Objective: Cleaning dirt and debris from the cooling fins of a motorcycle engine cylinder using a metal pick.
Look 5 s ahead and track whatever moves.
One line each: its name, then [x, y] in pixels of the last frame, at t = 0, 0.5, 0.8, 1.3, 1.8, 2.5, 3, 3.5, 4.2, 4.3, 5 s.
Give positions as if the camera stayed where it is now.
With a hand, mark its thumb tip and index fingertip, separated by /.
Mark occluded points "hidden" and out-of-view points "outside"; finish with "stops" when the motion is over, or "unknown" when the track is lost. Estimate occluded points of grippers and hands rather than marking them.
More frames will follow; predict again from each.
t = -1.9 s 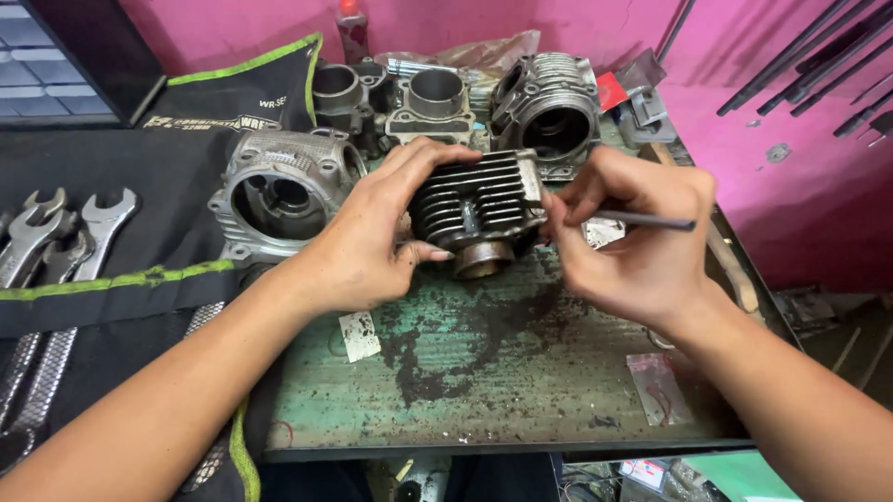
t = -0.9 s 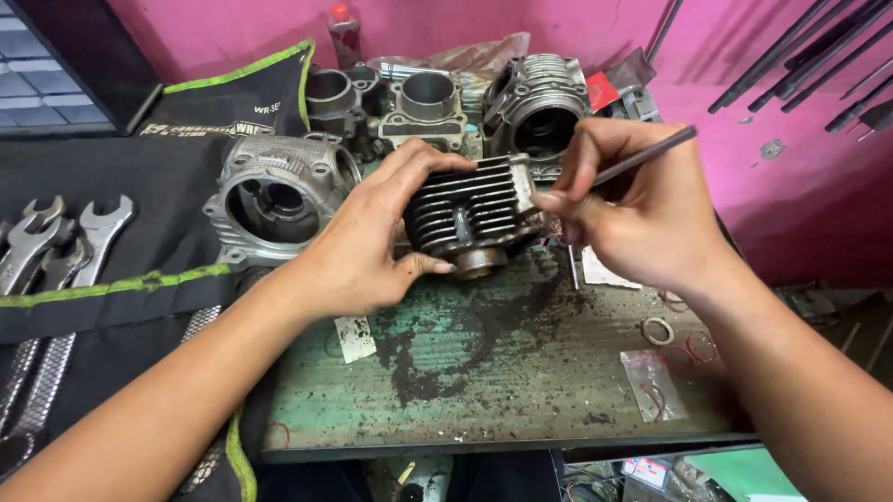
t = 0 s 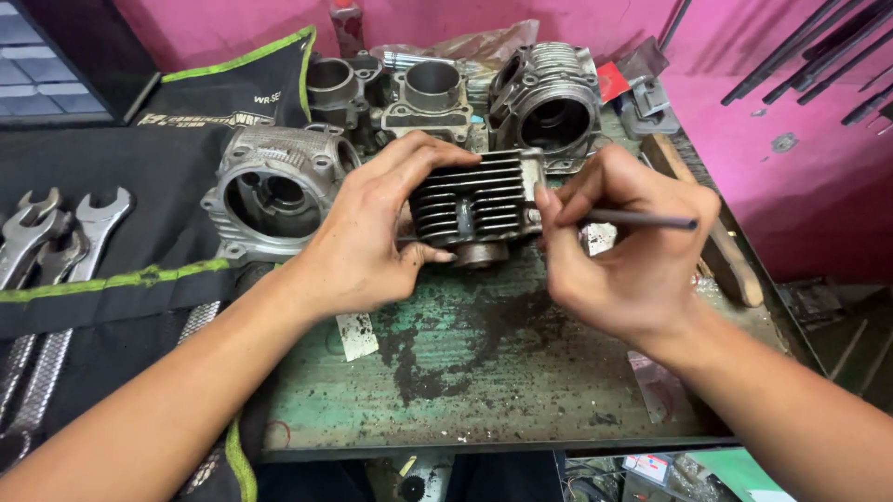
long metal pick: [614, 216] [624, 157] [631, 157] [611, 158] [587, 151] [593, 130] [583, 117] [579, 155] [625, 117] [617, 120] [628, 103]
left hand: [432, 245]/[473, 164] [450, 246]/[461, 148] [456, 250]/[461, 148] [457, 255]/[461, 150] [454, 255]/[461, 150] stops
right hand: [542, 189]/[567, 224] [570, 146]/[612, 160] [566, 142]/[611, 166] [549, 166]/[583, 188] [565, 173]/[562, 196] [578, 156]/[557, 183] [573, 156]/[552, 163] [571, 180]/[546, 195] [562, 134]/[598, 129] [555, 141]/[598, 130] [571, 119]/[608, 116]

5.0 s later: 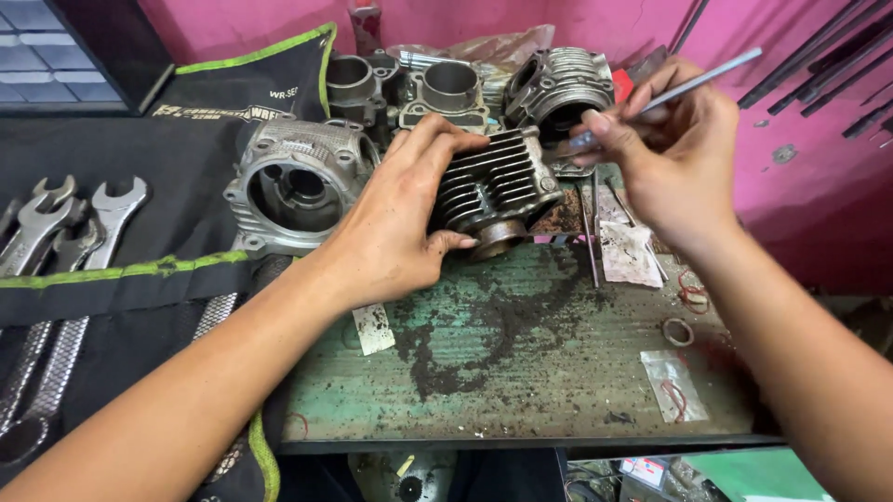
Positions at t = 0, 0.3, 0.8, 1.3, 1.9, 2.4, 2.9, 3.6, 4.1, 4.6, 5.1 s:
long metal pick: [650, 106] [650, 106] [634, 107] [638, 103] [632, 121] [635, 124] [659, 112] [665, 118] [647, 122] [626, 186] [647, 155]
right hand: [592, 120]/[630, 118] [605, 109]/[638, 111] [589, 108]/[615, 104] [582, 94]/[614, 108] [582, 135]/[608, 141] [584, 137]/[620, 145] [604, 128]/[647, 132] [604, 123]/[648, 144] [586, 143]/[636, 145] [600, 186]/[603, 216] [581, 155]/[617, 186]

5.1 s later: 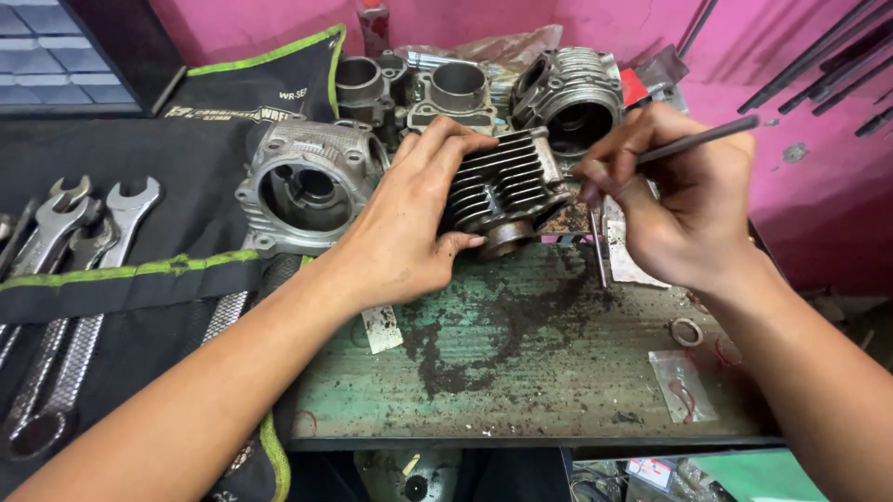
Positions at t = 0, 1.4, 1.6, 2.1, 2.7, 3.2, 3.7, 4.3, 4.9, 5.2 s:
long metal pick: [656, 153] [642, 155] [642, 149] [662, 138] [634, 148] [626, 148] [631, 147] [613, 201] [576, 207] [581, 207]
left hand: [477, 245]/[492, 145] [476, 246]/[491, 145] [474, 248]/[494, 146] [477, 246]/[491, 145] [475, 247]/[492, 147] [473, 244]/[492, 145] [472, 246]/[492, 146] [477, 246]/[493, 147] [482, 261]/[493, 127] [483, 258]/[494, 128]
right hand: [589, 154]/[626, 184] [577, 153]/[607, 183] [582, 149]/[613, 178] [596, 148]/[630, 171] [595, 152]/[605, 177] [578, 150]/[599, 171] [594, 158]/[593, 171] [624, 211]/[579, 228] [553, 210]/[547, 230] [581, 211]/[556, 238]

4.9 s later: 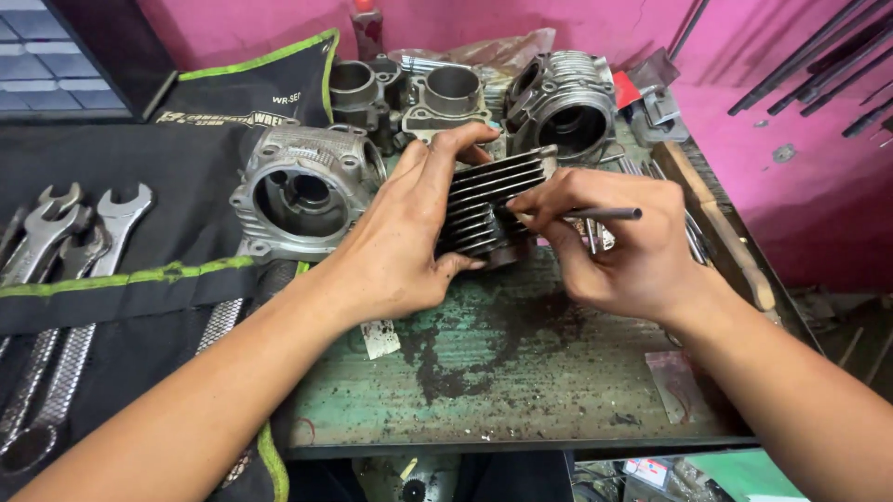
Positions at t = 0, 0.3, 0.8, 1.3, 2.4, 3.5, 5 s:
long metal pick: [572, 212] [578, 212] [579, 226] [586, 215] [563, 211] [524, 177] [565, 233]
left hand: [479, 266]/[489, 133] [480, 263]/[490, 134] [462, 251]/[487, 134] [473, 254]/[490, 135] [437, 239]/[488, 146] [444, 239]/[466, 130] [435, 223]/[482, 143]
right hand: [549, 215]/[544, 235] [577, 216]/[553, 243] [533, 216]/[551, 233] [561, 222]/[564, 241] [556, 208]/[550, 229] [523, 194]/[529, 221] [538, 222]/[547, 237]

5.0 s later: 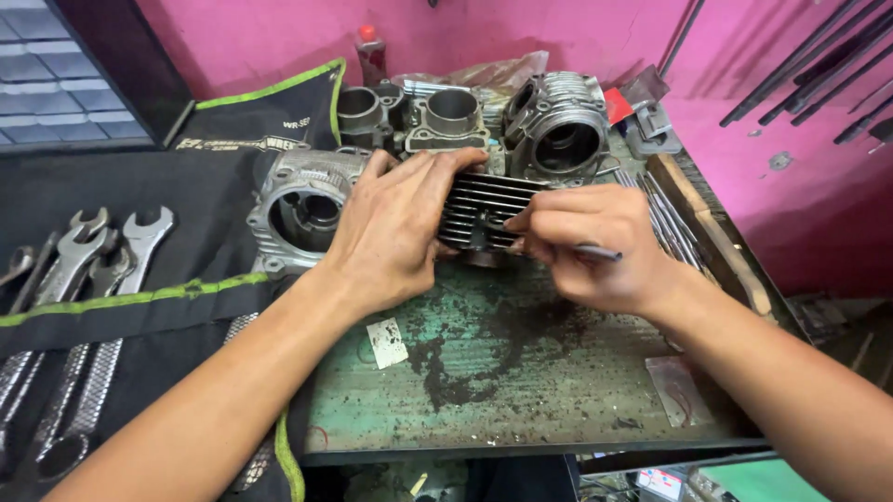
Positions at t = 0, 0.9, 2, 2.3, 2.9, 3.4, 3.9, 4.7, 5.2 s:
long metal pick: [558, 241] [538, 235] [538, 255] [542, 253] [538, 261] [540, 256] [543, 220] [531, 238] [529, 229]
left hand: [435, 235]/[477, 160] [434, 244]/[470, 149] [417, 226]/[463, 147] [408, 223]/[466, 146] [404, 230]/[471, 154] [417, 233]/[480, 169] [419, 240]/[482, 169] [443, 251]/[483, 173] [454, 266]/[475, 172]
right hand: [532, 231]/[541, 245] [571, 233]/[528, 245] [551, 243]/[532, 262] [541, 246]/[534, 264] [540, 261]/[541, 275] [544, 265]/[536, 279] [517, 230]/[524, 243] [540, 224]/[520, 237] [568, 224]/[510, 241]

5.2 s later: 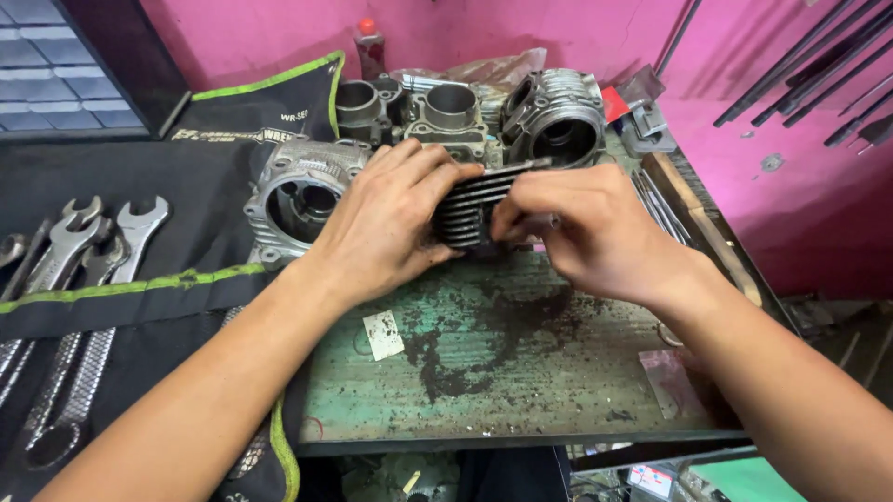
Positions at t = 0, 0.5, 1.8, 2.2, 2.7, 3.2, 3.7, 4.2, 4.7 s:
long metal pick: [526, 222] [529, 253] [536, 208] [545, 202] [545, 218] [541, 223] [538, 219] [548, 226] [548, 235]
left hand: [450, 260]/[473, 165] [446, 253]/[471, 160] [448, 261]/[471, 167] [449, 266]/[473, 172] [443, 264]/[477, 177] [442, 264]/[478, 178] [441, 262]/[472, 173] [445, 264]/[482, 183] [446, 264]/[481, 182]
right hand: [565, 217]/[507, 234] [558, 253]/[514, 252] [560, 224]/[521, 225] [540, 209]/[526, 220] [563, 231]/[527, 233] [560, 232]/[528, 242] [522, 226]/[517, 236] [509, 232]/[534, 235] [503, 243]/[520, 241]

